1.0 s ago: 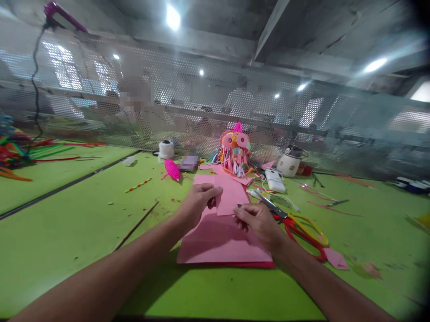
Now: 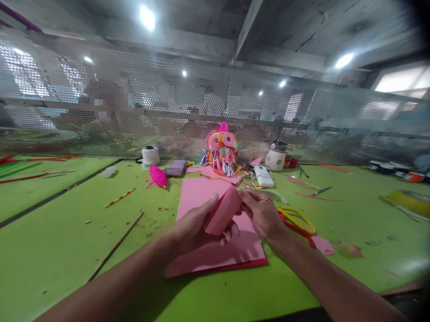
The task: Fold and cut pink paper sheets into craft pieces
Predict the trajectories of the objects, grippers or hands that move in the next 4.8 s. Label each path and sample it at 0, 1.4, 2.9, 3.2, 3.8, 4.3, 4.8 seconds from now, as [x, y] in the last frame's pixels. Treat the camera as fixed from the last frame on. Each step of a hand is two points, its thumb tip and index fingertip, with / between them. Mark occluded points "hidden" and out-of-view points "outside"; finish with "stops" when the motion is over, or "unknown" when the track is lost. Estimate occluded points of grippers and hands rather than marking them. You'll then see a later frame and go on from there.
small folded pink paper: [223, 211] [218, 215] [206, 225] [204, 210] [202, 205] [207, 217] [223, 234]
red and black utility knife: hidden [250, 209] [243, 203] [256, 205] [250, 205] [249, 214] [271, 237]
left hand: [219, 194]/[240, 215] [217, 208]/[214, 214] [207, 216]/[206, 220] [204, 203]/[201, 210] [201, 196]/[197, 205] [210, 207]/[205, 214] [222, 222]/[222, 228]
right hand: [240, 192]/[236, 201] [243, 185]/[241, 192] [249, 213]/[239, 205] [266, 212]/[254, 205] [267, 209]/[253, 201] [262, 215]/[247, 211] [278, 246]/[266, 238]

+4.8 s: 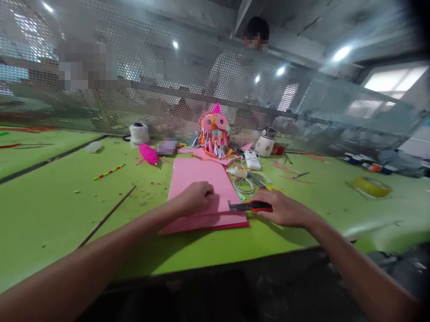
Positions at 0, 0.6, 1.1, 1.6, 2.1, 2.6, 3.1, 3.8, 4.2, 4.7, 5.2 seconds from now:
red and black utility knife: [252, 207] [250, 211] [251, 214] [251, 218] [252, 215] [251, 210] [250, 206] [245, 205] [244, 207] stops
left hand: [210, 196]/[211, 201] [221, 203]/[225, 202] [219, 206]/[225, 203] [218, 205]/[224, 201] [216, 204]/[224, 203] [219, 205]/[225, 204] [221, 204]/[225, 203] [216, 200]/[217, 200] [218, 207]/[212, 207] [219, 212]/[214, 208] [220, 212]/[215, 207]
right hand: [257, 213]/[248, 208] [252, 218]/[245, 210] [254, 221]/[248, 214] [257, 225]/[252, 218] [258, 221]/[253, 215] [256, 217]/[251, 212] [255, 212]/[249, 208] [249, 212]/[244, 208] [245, 214]/[242, 209] [249, 216]/[243, 212] [247, 218]/[242, 212]

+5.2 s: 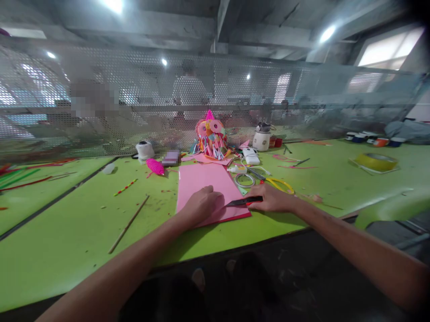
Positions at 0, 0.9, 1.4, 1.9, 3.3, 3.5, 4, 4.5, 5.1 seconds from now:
small folded pink paper: [218, 207] [217, 207] [216, 207] [219, 201] [221, 195] stops
left hand: [224, 207]/[220, 204] [221, 202]/[222, 200] [223, 202]/[219, 207] [220, 192]/[222, 194] [213, 201]/[218, 202] stops
right hand: [248, 208]/[244, 204] [243, 208]/[239, 204] [243, 210]/[237, 205] [245, 206]/[241, 200] [243, 202]/[240, 199] [245, 205]/[239, 200] stops

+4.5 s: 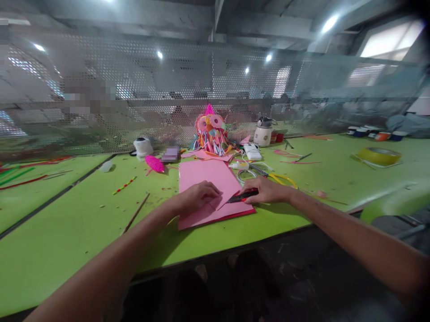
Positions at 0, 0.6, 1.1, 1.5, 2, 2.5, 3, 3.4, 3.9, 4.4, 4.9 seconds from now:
small folded pink paper: [224, 193] [224, 193] [223, 193] [224, 193] [224, 194] [224, 194] [233, 195] stops
red and black utility knife: [244, 195] [243, 194] [245, 196] [245, 195] [245, 197] [243, 197] [254, 195] [256, 196] [253, 198] stops
left hand: [215, 198]/[222, 199] [216, 198]/[223, 200] [214, 197]/[222, 199] [215, 197]/[223, 199] [215, 197]/[223, 199] [215, 197]/[223, 198] [233, 202]/[231, 205] [234, 201]/[234, 203] [232, 201]/[230, 206] [232, 205]/[230, 208] [229, 199]/[233, 204]
right hand: [246, 202]/[240, 197] [245, 202]/[239, 197] [248, 204]/[240, 198] [248, 203]/[241, 198] [248, 206]/[241, 200] [246, 205]/[239, 199] [256, 202]/[250, 197] [258, 204]/[251, 199] [255, 206]/[248, 200] [255, 206]/[248, 200] [260, 207]/[255, 204]

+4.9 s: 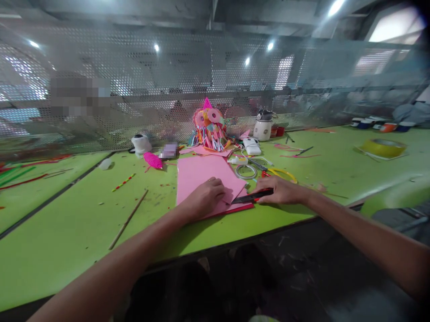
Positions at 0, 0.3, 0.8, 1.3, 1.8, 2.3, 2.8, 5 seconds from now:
small folded pink paper: [232, 191] [231, 193] [235, 189] [234, 188] [215, 180] [164, 167] [221, 175] [242, 171]
red and black utility knife: [253, 196] [252, 203] [258, 166] [244, 163] [231, 160] [237, 161] [220, 160] [208, 186]
left hand: [227, 195]/[230, 199] [228, 195]/[229, 199] [232, 192]/[225, 196] [229, 190]/[227, 183] [218, 180]/[215, 184] [171, 167]/[167, 167] [215, 174]/[214, 172] [214, 176]/[211, 180]
right hand: [258, 202]/[253, 199] [260, 208]/[253, 203] [250, 177]/[252, 174] unknown

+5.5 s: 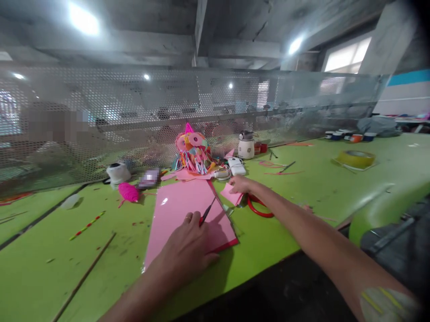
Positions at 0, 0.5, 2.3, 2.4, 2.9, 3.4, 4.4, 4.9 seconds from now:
small folded pink paper: [232, 193] [232, 190] [211, 200] [211, 200] [211, 200] [211, 200] hidden hidden
red and black utility knife: [204, 217] [201, 220] hidden hidden hidden hidden [169, 197] [193, 211]
pink-topped stack of colored paper: [188, 220] [189, 218] [178, 214] [178, 214] [177, 207] [175, 205] [185, 228] [186, 224]
light green paper scrap: [228, 209] [228, 209] hidden [219, 225] [217, 207] [172, 244] hidden hidden
left hand: [216, 256]/[206, 238] [196, 240]/[207, 236] [176, 220]/[170, 220] [174, 218]/[170, 216] [174, 209]/[171, 205] [175, 207]/[173, 202] [176, 189]/[181, 184] [197, 206]/[198, 202]

